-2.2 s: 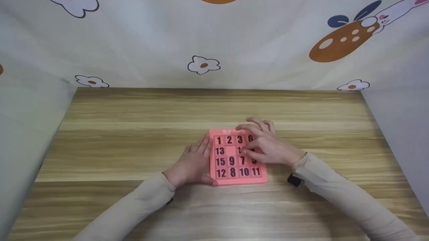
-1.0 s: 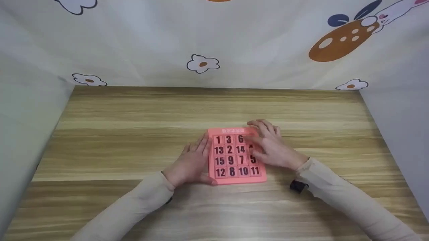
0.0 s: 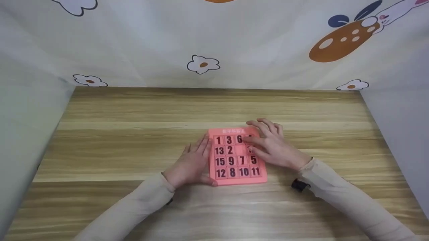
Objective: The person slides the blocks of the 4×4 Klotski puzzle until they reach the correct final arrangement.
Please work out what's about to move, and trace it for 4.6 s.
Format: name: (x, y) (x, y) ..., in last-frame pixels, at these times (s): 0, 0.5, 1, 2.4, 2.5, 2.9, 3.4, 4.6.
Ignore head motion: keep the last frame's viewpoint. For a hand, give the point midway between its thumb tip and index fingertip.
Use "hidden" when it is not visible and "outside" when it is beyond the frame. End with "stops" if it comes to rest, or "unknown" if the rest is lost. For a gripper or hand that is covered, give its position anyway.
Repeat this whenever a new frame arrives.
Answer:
pink number 3 tile: (229, 140) (230, 140) (240, 140) stops
pink number 6 tile: (239, 139) (241, 150) stops
pink number 14 tile: (251, 150) (251, 150) (251, 150) (251, 150) (251, 150) (251, 150) (255, 153) (243, 158)
pink number 5 tile: (253, 160) (253, 160) (253, 160) (253, 160) (253, 160) (253, 160) (253, 160) (252, 150)
right hand: (244, 147) (235, 150) (239, 155) (259, 147) (259, 148) (258, 154) (249, 158) (255, 161)

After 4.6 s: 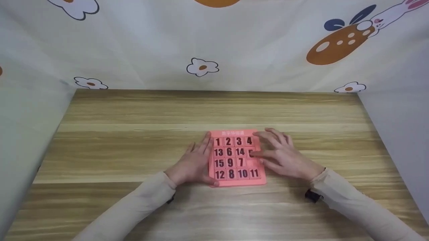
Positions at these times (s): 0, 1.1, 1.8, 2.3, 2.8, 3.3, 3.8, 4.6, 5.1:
pink number 6 tile: (229, 152) (229, 152) (229, 152) (229, 152) (229, 152) (228, 161) stops
pink number 14 tile: (240, 152) (240, 152) (240, 152) (252, 162) hidden hidden hidden hidden (252, 161)
pink number 5 tile: (251, 152) (251, 151) (240, 152) (240, 152) (240, 152) (240, 152) (229, 152) stops
pink number 7 tile: (241, 162) (241, 162) (251, 152) stops
pink number 9 tile: (230, 163) (230, 163) (230, 163) (230, 163) (241, 162) (242, 163) (242, 163) (240, 152) (241, 162)
right hand: (253, 162) (250, 161) (252, 159) (249, 165) (240, 168) (234, 168) (234, 165) (241, 162) (240, 164)

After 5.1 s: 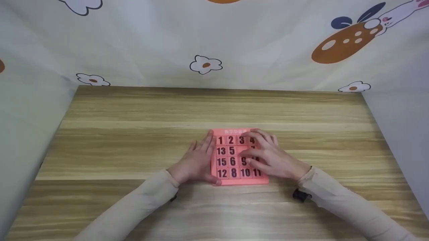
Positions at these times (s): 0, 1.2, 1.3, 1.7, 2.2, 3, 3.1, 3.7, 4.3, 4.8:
pink number 5 tile: (232, 151) (232, 151) (232, 151) (232, 151) (232, 151) (232, 151) (232, 151) (232, 151) (222, 151) (221, 150)
pink number 9 tile: (244, 161) hidden hidden (242, 150) stops
pink number 15 tile: (222, 162) (222, 162) (222, 162) (222, 162) (233, 161) stops
pink number 13 tile: (221, 151) (221, 151) (221, 151) (221, 151) (221, 151) (222, 157) (221, 157) (221, 159) stops
right hand: (242, 163) (222, 168) (223, 168) (224, 165) (225, 162) (222, 159) (223, 160) (225, 160) (227, 160) (247, 156)

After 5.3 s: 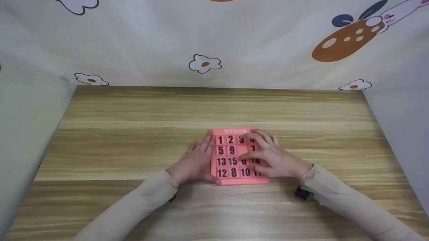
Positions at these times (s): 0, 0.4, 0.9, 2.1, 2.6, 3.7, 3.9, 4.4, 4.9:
pink number 6 tile: (244, 161) (238, 148) stops
pink number 9 tile: (232, 151) (232, 151) (232, 157) (234, 159) (234, 159) (234, 159) (234, 159) (236, 157) (246, 157)
pink number 15 tile: (233, 161) (232, 162) (244, 161) (244, 161) (244, 161) (246, 158) (250, 158) (256, 157) (256, 157)
right hand: (242, 165) (238, 165) (234, 164) (251, 155) (255, 159) (251, 163) (252, 166) (241, 168) (241, 166)

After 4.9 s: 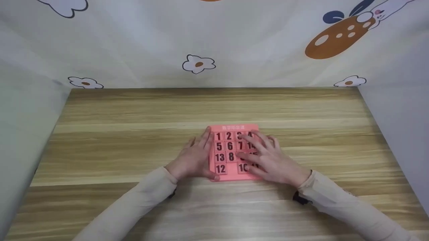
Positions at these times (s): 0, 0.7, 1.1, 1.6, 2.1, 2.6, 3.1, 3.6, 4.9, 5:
pink number 6 tile: (230, 146) (230, 146) (230, 146) (230, 146) (230, 149) (231, 157) stops
pink number 7 tile: (241, 146) (241, 146) (241, 146) (241, 146) (241, 146) (229, 147) (229, 146) (229, 146) (234, 146) (241, 146)
pink number 9 tile: (242, 157) (242, 157) (243, 169) stops
pink number 15 tile: (253, 156) (253, 156) (253, 156) (253, 156) (253, 156) (253, 156) (253, 156) (242, 157) (240, 161) (240, 162)
pink number 8 tile: (231, 157) (231, 157) (231, 157) (243, 157) (242, 157) (242, 157) (241, 146) (249, 149) stops
right hand: (238, 166) (242, 166) (234, 167) (248, 163) (233, 161) (236, 157) (243, 158) (249, 164) (233, 153) (239, 153)

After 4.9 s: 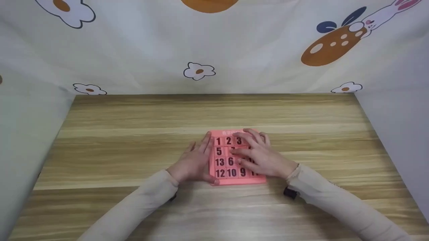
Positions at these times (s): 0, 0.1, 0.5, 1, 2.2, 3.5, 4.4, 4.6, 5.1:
pink number 6 tile: (231, 161) (231, 161) (230, 151) stops
pink number 9 tile: (243, 172) (243, 172) (243, 172) (243, 172) (243, 172) (243, 172) (230, 162) stops
pink number 10 tile: (232, 173) (232, 173) (232, 173) (232, 173) (232, 173) (243, 172) (243, 173) (243, 173) (241, 161)
right hand: (233, 157) (238, 157) (232, 162) (237, 152) (248, 161) (242, 173) (236, 172) (244, 177) (249, 169)

